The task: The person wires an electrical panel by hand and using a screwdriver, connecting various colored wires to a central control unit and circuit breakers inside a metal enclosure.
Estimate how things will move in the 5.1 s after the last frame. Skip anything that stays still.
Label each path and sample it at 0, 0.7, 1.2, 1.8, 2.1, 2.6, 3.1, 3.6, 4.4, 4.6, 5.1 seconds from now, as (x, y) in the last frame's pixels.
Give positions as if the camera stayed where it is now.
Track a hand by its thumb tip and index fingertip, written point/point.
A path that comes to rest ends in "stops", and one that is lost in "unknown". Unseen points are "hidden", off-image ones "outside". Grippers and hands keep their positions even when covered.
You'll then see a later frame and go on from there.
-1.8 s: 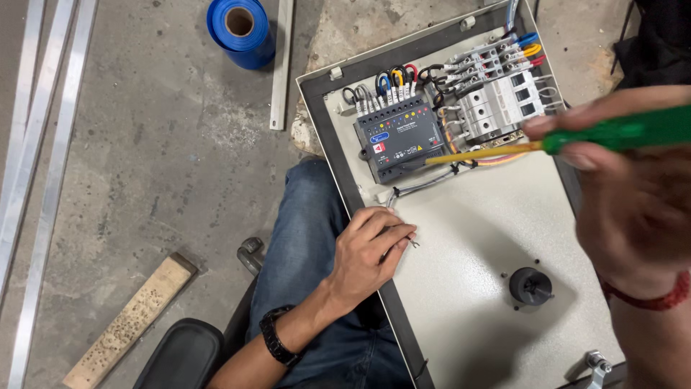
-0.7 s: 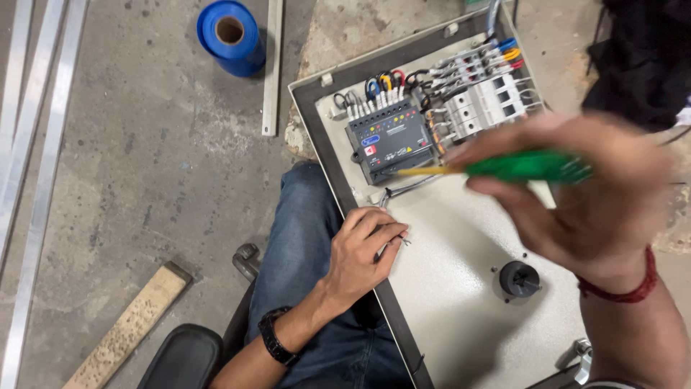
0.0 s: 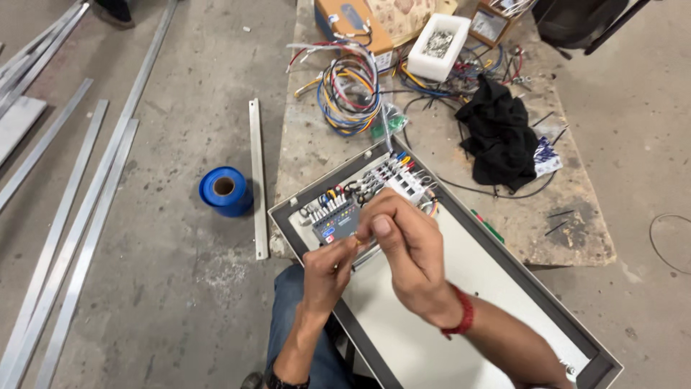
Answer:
green-handled screwdriver with yellow shaft: (360, 240) (358, 211) (363, 200) (367, 202) (330, 199) (389, 210) (421, 219) (400, 205) (394, 216) (392, 213) (385, 212)
left hand: (355, 243)/(360, 238) (350, 231)/(361, 213) (363, 220)/(368, 204) (366, 221)/(371, 206) (356, 234)/(346, 216) (375, 277)/(378, 269) (383, 275)/(379, 269) (385, 275)/(378, 269) (389, 283)/(377, 269) (390, 279)/(377, 271) (389, 275)/(377, 278)
right hand: (380, 219)/(369, 234) (373, 194)/(360, 200) (400, 162)/(393, 184) (391, 180)/(379, 188) (357, 211)/(354, 220) (426, 231)/(399, 203) (427, 228)/(445, 227) (407, 207)/(418, 209) (397, 225)/(392, 206) (403, 204)/(433, 211) (400, 214)/(418, 223)

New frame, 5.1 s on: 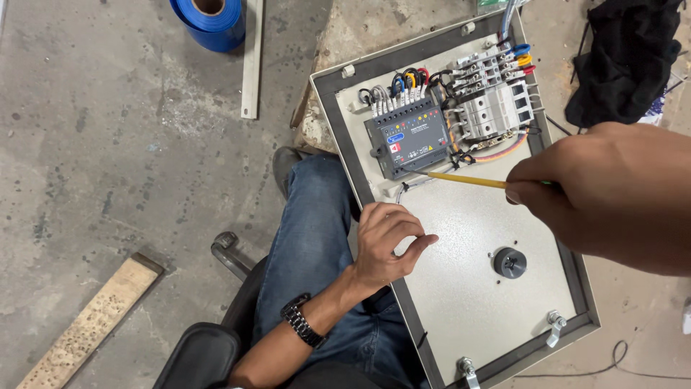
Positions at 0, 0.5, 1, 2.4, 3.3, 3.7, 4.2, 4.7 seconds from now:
green-handled screwdriver with yellow shaft: (486, 183) (471, 189) (466, 181) (489, 210) (498, 208) (526, 176) (501, 188) (496, 193)
thin grey wires with white ferrules: (410, 223) (409, 222) (414, 221) (415, 220) (415, 229) (411, 220) (406, 209) (402, 198)
left hand: (437, 239)/(421, 239) (436, 240)/(419, 240) (430, 247)/(420, 233) (426, 252)/(431, 241) (420, 238)/(426, 233) (420, 216)/(421, 180) (450, 189)/(462, 174) (381, 203)/(343, 181)
right hand: (521, 199)/(530, 210) (522, 220)/(543, 215) (544, 229)/(512, 189) (490, 213)/(484, 194) (502, 214)/(498, 205) (514, 175)/(588, 150) (534, 178)/(564, 190) (544, 208)/(532, 215)

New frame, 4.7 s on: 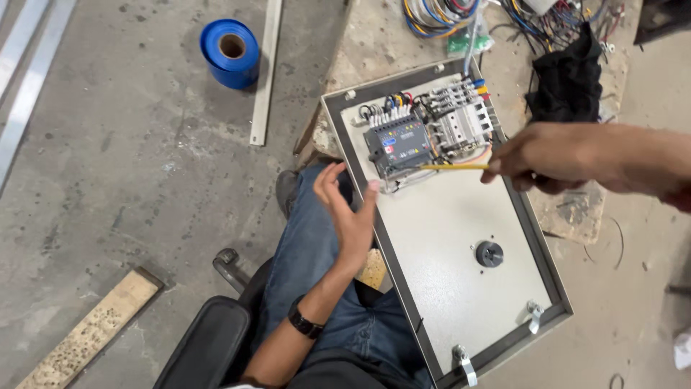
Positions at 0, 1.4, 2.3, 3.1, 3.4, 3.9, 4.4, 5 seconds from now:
green-handled screwdriver with yellow shaft: (464, 166) (424, 158) (550, 140) (612, 148) (604, 162) (597, 163) (597, 164) (562, 223)
thin grey wires with white ferrules: (391, 187) (391, 187) hidden hidden hidden hidden hidden (373, 183)
left hand: (374, 183)/(343, 165) (377, 208)/(368, 185) (403, 169)/(423, 157) (411, 164)/(412, 156) (411, 170)/(416, 158) (410, 170)/(406, 156) (411, 168)/(405, 160) (371, 188)/(370, 178)
right hand: (500, 170)/(494, 184) (475, 164)/(460, 133) (548, 131)/(490, 159) (489, 167)/(510, 127) (476, 177)/(494, 140) (477, 174)/(497, 138) (477, 169)/(494, 127) (566, 231)/(581, 231)

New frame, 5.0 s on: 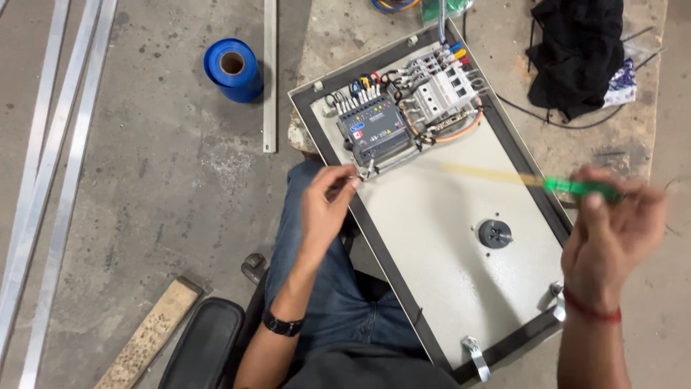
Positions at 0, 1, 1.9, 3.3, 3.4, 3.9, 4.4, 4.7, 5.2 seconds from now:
green-handled screwdriver with yellow shaft: (534, 182) (461, 272) stops
thin grey wires with white ferrules: (363, 175) (379, 177) (383, 179) (384, 171) stops
left hand: (356, 180)/(354, 170) (378, 178)/(373, 169) (370, 184)/(369, 174) (379, 160)/(379, 155) (383, 165)/(383, 160) (382, 160)/(386, 152) (382, 163)/(389, 159) stops
right hand: (593, 193)/(615, 191) (433, 204)/(423, 194) (398, 178)/(390, 170) (390, 180)/(390, 168) (391, 178)/(390, 167) (386, 180)/(386, 171) (384, 186)/(386, 181) stops

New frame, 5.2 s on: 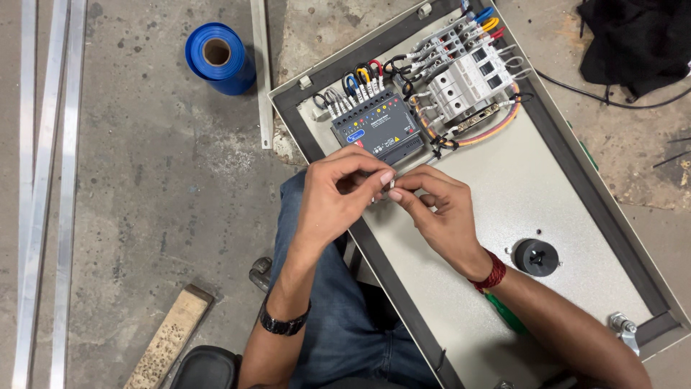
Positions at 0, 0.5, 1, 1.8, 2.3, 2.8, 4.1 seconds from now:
thin grey wires with white ferrules: (390, 187) (391, 189) (385, 186) (381, 200) (382, 199) (383, 198) (377, 199)
left hand: (387, 173)/(390, 170) (389, 178)/(387, 179) (375, 175)/(374, 172) (375, 233)/(375, 226) (379, 191)/(375, 184) (369, 195)/(364, 188) (369, 201)/(366, 190)

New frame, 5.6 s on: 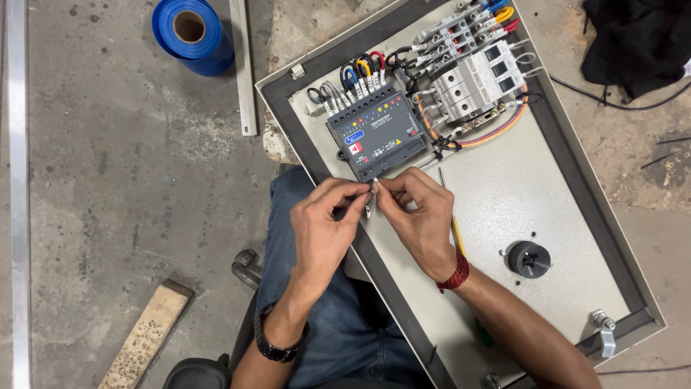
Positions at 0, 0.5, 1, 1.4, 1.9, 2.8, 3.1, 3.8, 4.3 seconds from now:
thin grey wires with white ferrules: (374, 192) (374, 191) (379, 192) (378, 194) (380, 193) (376, 191) (375, 192) (390, 193) (387, 196)
left hand: (368, 194)/(364, 183) (366, 195)/(364, 183) (342, 187)/(293, 158) (341, 191)/(299, 158) (340, 191)/(300, 158) (340, 193)/(303, 161) (339, 195)/(302, 160) (343, 189)/(319, 159) (381, 189)/(389, 180)
right hand: (377, 186)/(383, 187) (377, 188)/(382, 184) (383, 190)/(385, 183) (382, 195)/(387, 193) (385, 192)/(389, 192) (376, 189)/(384, 192) (377, 186)/(384, 189) (399, 197)/(398, 185) (397, 199)/(396, 191)

